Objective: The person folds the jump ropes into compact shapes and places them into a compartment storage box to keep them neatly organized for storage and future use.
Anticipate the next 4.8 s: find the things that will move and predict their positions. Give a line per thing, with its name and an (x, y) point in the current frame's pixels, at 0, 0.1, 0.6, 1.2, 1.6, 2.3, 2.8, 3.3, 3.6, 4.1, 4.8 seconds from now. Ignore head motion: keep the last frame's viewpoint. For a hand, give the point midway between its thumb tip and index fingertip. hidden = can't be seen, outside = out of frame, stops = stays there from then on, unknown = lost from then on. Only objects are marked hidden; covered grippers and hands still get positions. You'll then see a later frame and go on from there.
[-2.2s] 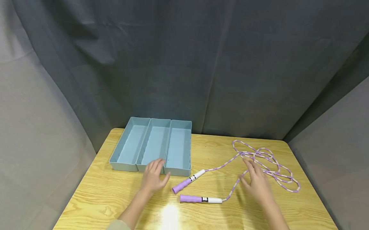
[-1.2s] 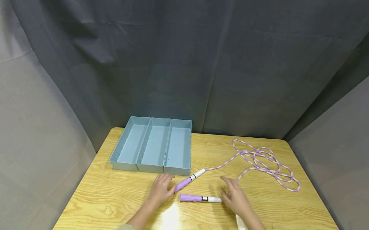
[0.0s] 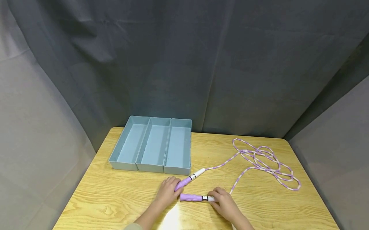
purple and white jump rope: (202, 198) (202, 198) (202, 198) (202, 196) (203, 190) (204, 185) stops
left hand: (187, 182) (187, 182) (189, 184) (192, 184) (197, 182) (201, 186) (201, 185) (203, 189) (203, 190) (205, 192) (206, 193)
right hand: (213, 197) (213, 197) (213, 197) (215, 193) (216, 185) (217, 178) (217, 175) (217, 173) (217, 173) (217, 172) (216, 170)

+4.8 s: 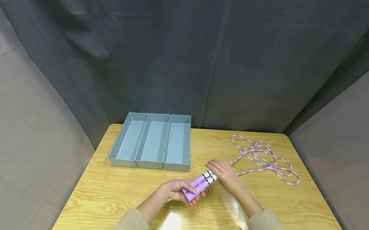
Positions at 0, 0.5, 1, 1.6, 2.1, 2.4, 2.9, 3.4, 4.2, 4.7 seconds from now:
purple and white jump rope: (205, 181) (205, 181) (205, 181) (205, 180) (203, 176) (201, 174) (197, 170) (193, 164) (187, 156) (186, 156)
left hand: (206, 190) (205, 192) (205, 193) (205, 192) (203, 190) (201, 187) (198, 183) (195, 177) (193, 171) (192, 169)
right hand: (215, 167) (215, 167) (218, 163) (228, 162) (229, 161) (228, 163) (227, 167) (228, 170) (224, 174) (219, 178)

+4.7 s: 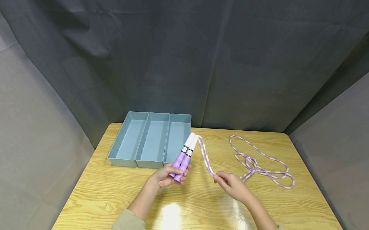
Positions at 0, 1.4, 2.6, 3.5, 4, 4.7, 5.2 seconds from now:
purple and white jump rope: (185, 156) (190, 163) (192, 186) (202, 189) (202, 189) (204, 189) (202, 186)
left hand: (192, 169) (196, 176) (194, 194) (199, 193) (203, 188) (202, 190) (200, 189)
right hand: (219, 178) (210, 186) (204, 187) (198, 181) (198, 179) (198, 176) (208, 171)

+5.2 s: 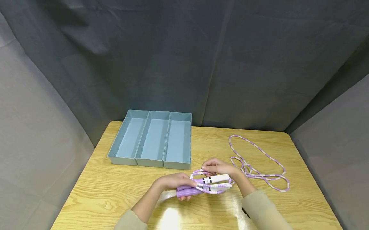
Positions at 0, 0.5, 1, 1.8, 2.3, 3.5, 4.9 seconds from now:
purple and white jump rope: (202, 185) (200, 177) (198, 169) (192, 161) (191, 159) (193, 162) (201, 186)
left hand: (200, 188) (199, 181) (198, 176) (197, 168) (196, 166) (197, 168) (196, 189)
right hand: (209, 171) (212, 177) (208, 178) (208, 181) (209, 182) (214, 174) (210, 174)

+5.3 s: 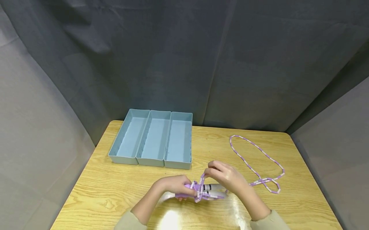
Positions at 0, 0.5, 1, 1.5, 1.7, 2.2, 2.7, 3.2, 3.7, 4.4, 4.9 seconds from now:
purple and white jump rope: (202, 191) (203, 194) (204, 195) (203, 186) (201, 181) (199, 171) (194, 162) (192, 159) (193, 159) (196, 163) (198, 167)
left hand: (197, 194) (197, 197) (197, 197) (199, 192) (199, 189) (199, 179) (195, 172) (194, 169) (194, 168) (197, 172) (198, 176)
right hand: (209, 174) (210, 173) (212, 174) (209, 172) (208, 172) (209, 176) (211, 174) (213, 176) (217, 174) (222, 174) (219, 171)

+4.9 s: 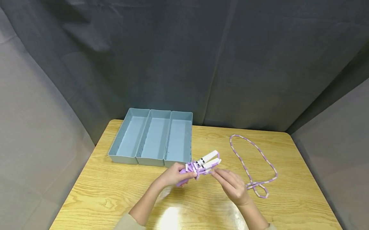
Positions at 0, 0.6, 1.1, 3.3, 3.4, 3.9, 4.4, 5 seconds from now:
purple and white jump rope: (198, 167) (199, 174) (197, 187) (196, 175) (197, 173) (195, 166) (192, 159) (190, 156)
left hand: (198, 176) (197, 182) (191, 190) (191, 183) (192, 181) (192, 176) (191, 169) (190, 166)
right hand: (219, 172) (215, 175) (210, 181) (217, 178) (216, 177) (212, 181) (213, 187) (219, 183)

